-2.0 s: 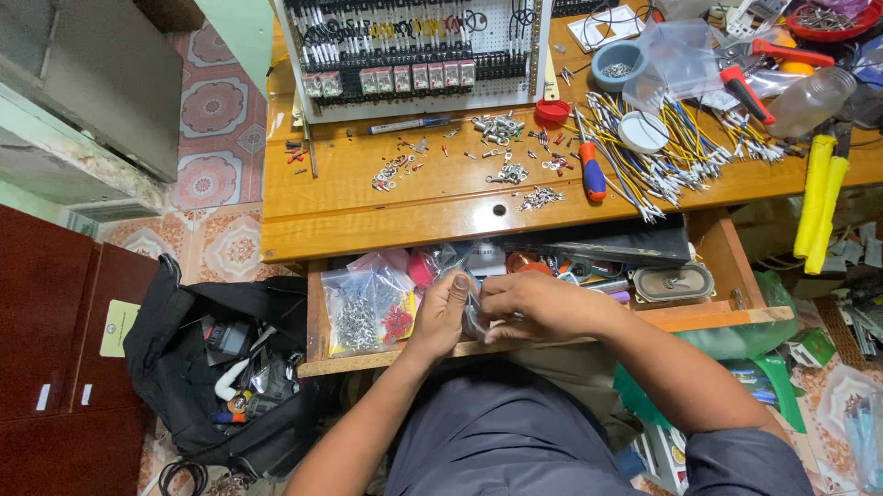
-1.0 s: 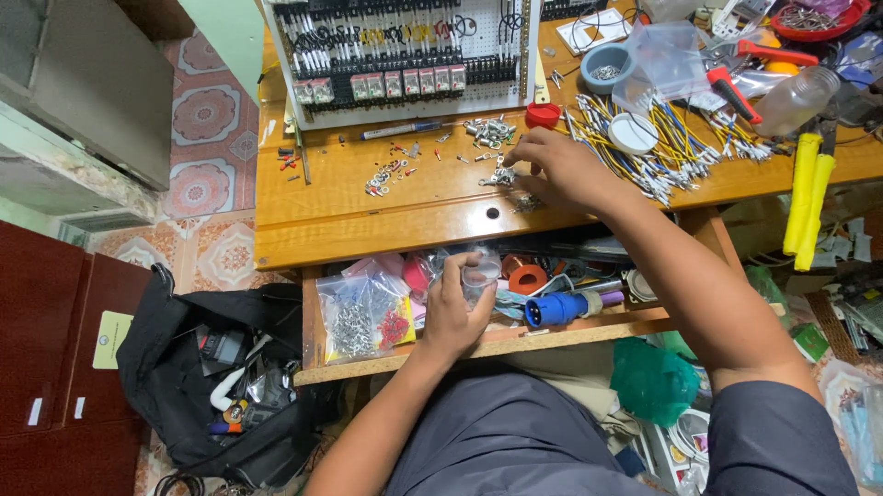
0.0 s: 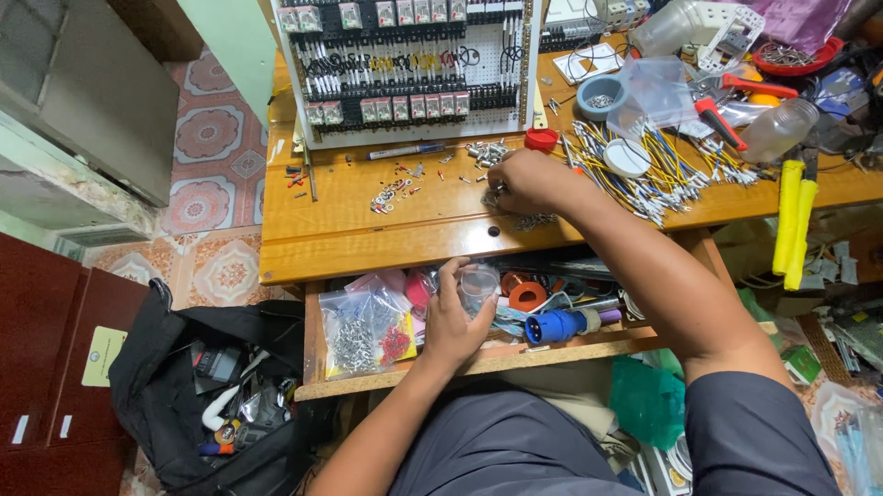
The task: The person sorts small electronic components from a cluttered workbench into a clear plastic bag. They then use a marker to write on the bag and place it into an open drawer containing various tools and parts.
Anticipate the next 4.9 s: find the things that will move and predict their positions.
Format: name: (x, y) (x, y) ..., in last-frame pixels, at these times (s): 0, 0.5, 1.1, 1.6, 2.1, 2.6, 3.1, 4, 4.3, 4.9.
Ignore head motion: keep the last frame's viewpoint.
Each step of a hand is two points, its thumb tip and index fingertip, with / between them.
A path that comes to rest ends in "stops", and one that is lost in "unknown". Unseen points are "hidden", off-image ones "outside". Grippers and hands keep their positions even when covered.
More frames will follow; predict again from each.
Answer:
left hand: (493, 301)/(468, 262) (495, 278)/(469, 235) (492, 279)/(465, 238) (493, 276)/(464, 234) (496, 282)/(467, 235) stops
right hand: (503, 202)/(491, 188) (501, 197)/(494, 188) (505, 189)/(495, 177) (506, 209)/(495, 198) (482, 266)/(470, 261) (522, 147)/(514, 141) (481, 177)/(474, 173) (519, 184)/(508, 173) (514, 184)/(504, 182) (501, 200)/(495, 189)

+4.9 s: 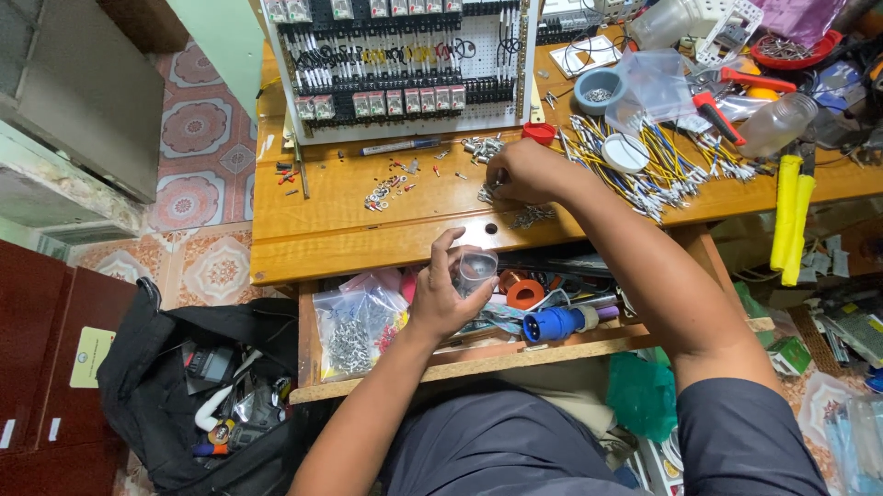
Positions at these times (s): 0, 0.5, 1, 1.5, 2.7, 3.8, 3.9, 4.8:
bunch of silver ring terminals: (491, 190) (488, 189) (488, 191) (494, 193) (491, 196) (483, 196) (482, 197) (472, 266)
right hand: (499, 197)/(493, 186) (500, 196)/(494, 185) (502, 197)/(495, 188) (511, 180)/(505, 174) (503, 202)/(507, 189) (488, 209)/(486, 190) (483, 208)/(486, 190) (480, 264)/(480, 260)

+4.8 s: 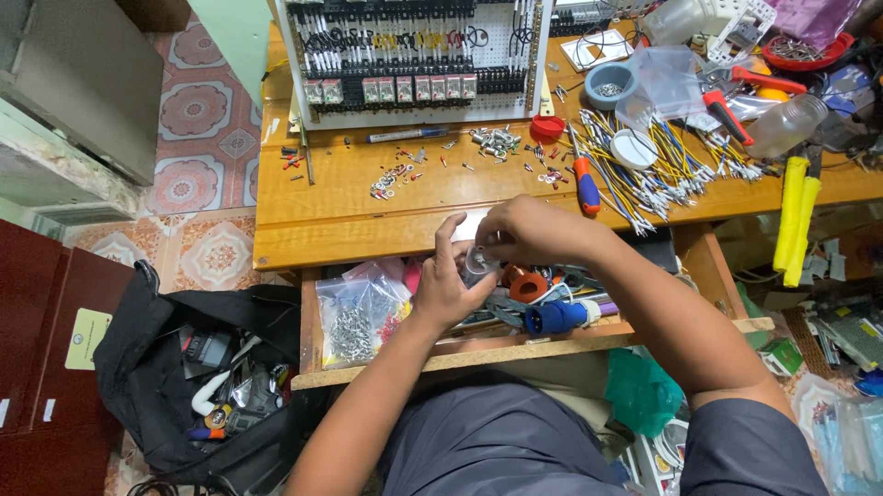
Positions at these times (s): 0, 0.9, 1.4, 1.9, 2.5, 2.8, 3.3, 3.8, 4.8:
clear zip bag of metal terminals: (477, 266) (501, 292) (498, 285) (496, 290) (501, 295) (508, 291) (516, 292) (520, 273) (389, 313)
left hand: (495, 274)/(464, 217) (507, 285)/(504, 262) (493, 262)/(492, 260) (496, 269)/(494, 270) (501, 279)/(503, 277) (502, 276)/(502, 276) (521, 299)/(523, 276) (511, 293)/(500, 254) (385, 300)/(379, 280)
right hand: (487, 254)/(486, 250) (531, 283)/(529, 279) (522, 262)/(520, 264) (516, 271)/(515, 268) (511, 282)/(510, 279) (523, 277)/(525, 276) (544, 285)/(549, 284) (553, 261)/(555, 257) (589, 283)/(588, 277)

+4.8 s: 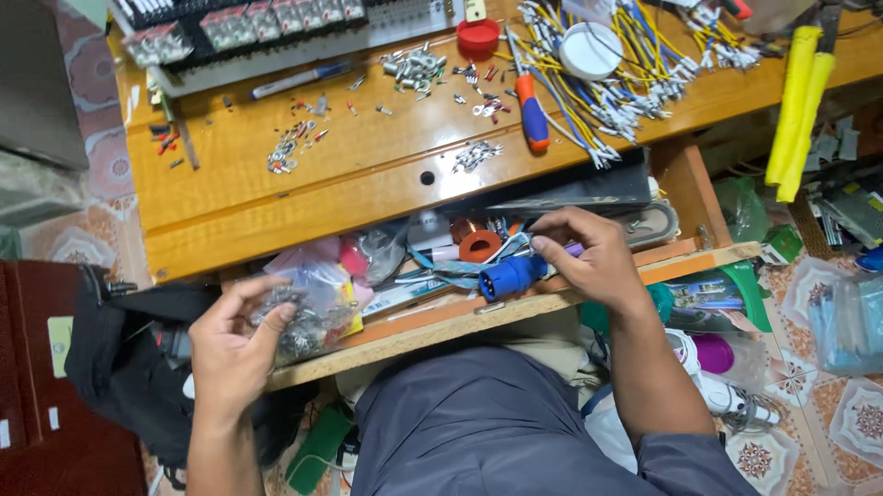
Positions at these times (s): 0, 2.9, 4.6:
clear zip bag of metal terminals: (301, 317) (370, 324) hidden
left hand: (291, 304)/(282, 281) (330, 314)/(329, 312) unknown
right hand: (536, 241)/(534, 232) (534, 258)/(528, 241) (658, 379)/(656, 377)

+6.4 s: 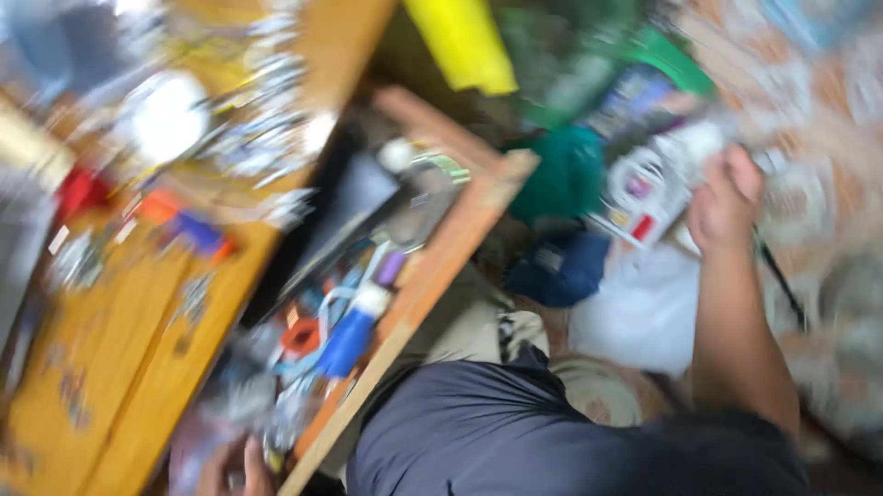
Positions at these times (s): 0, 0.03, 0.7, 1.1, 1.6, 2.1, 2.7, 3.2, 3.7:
clear zip bag of metal terminals: (283, 416) (283, 416) (283, 416) (283, 416) (258, 408) (245, 427) outside outside outside
small packed bag of silver connectors: hidden hidden outside outside (180, 389) (70, 382) stops
wooden drawer: (352, 296) (352, 296) (352, 296) (352, 296) (352, 296) (352, 296) (352, 296) (302, 287) (338, 277)
left hand: (252, 441)/(247, 440) (245, 442)/(239, 441) outside outside (238, 477)/(207, 449) (217, 490)/(201, 493) outside outside outside
right hand: (707, 156)/(714, 166) (705, 161)/(711, 175) outside outside (151, 435)/(148, 431) (39, 415)/(35, 400) (290, 261)/(273, 257) (348, 265)/(375, 273) (399, 258)/(424, 266)

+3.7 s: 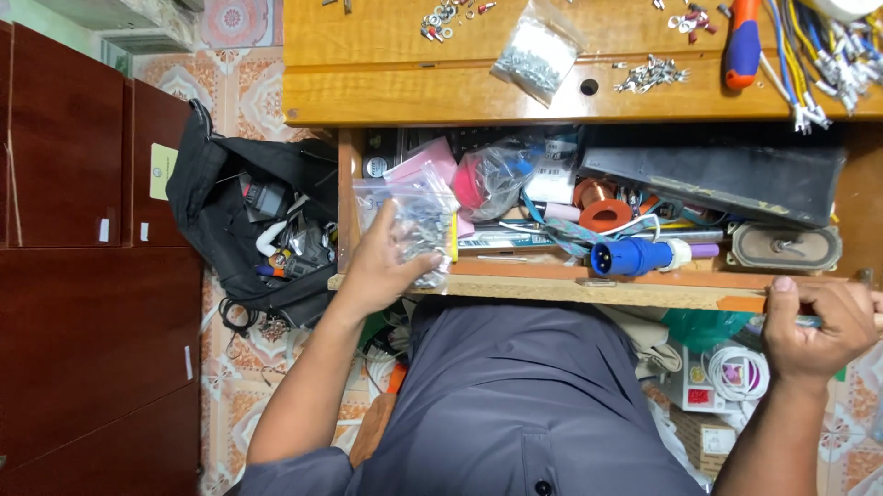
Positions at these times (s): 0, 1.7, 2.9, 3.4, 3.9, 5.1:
clear zip bag of metal terminals: (414, 231) hidden hidden hidden (477, 240) (519, 210)
wooden drawer: (607, 214) (588, 231) stops
right hand: (789, 273)/(781, 295) outside outside outside outside (777, 131)/(782, 111)

